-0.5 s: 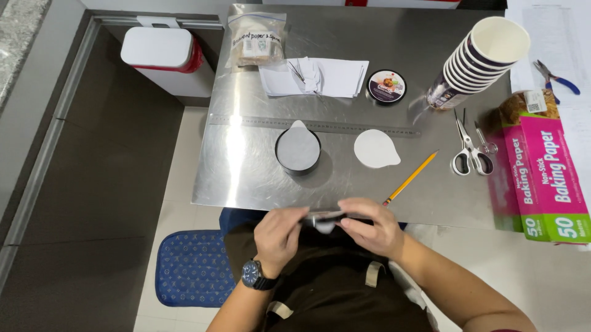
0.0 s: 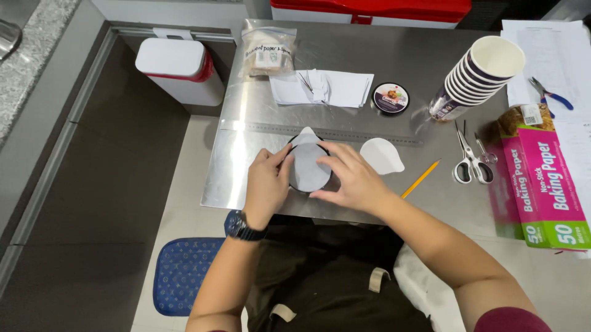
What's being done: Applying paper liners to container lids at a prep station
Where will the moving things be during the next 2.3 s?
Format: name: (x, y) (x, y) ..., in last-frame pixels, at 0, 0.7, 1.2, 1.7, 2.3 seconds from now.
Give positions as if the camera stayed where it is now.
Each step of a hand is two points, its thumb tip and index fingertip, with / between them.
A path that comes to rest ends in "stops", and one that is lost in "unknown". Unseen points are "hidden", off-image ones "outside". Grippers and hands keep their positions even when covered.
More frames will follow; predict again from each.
black lid with paper liner: (308, 167) (309, 153) (312, 149) (307, 148) (307, 148)
black lid with printed label: (391, 98) (391, 98) (391, 98) (387, 97) (349, 169)
left hand: (290, 156)/(289, 145) (291, 144)/(292, 137) (293, 142)/(296, 137) (262, 146)/(260, 130) (317, 201)/(344, 202)
right hand: (311, 193)/(317, 160) (312, 182)/(316, 148) (315, 180)/(316, 147) (368, 113)/(391, 83) (349, 189)/(358, 157)

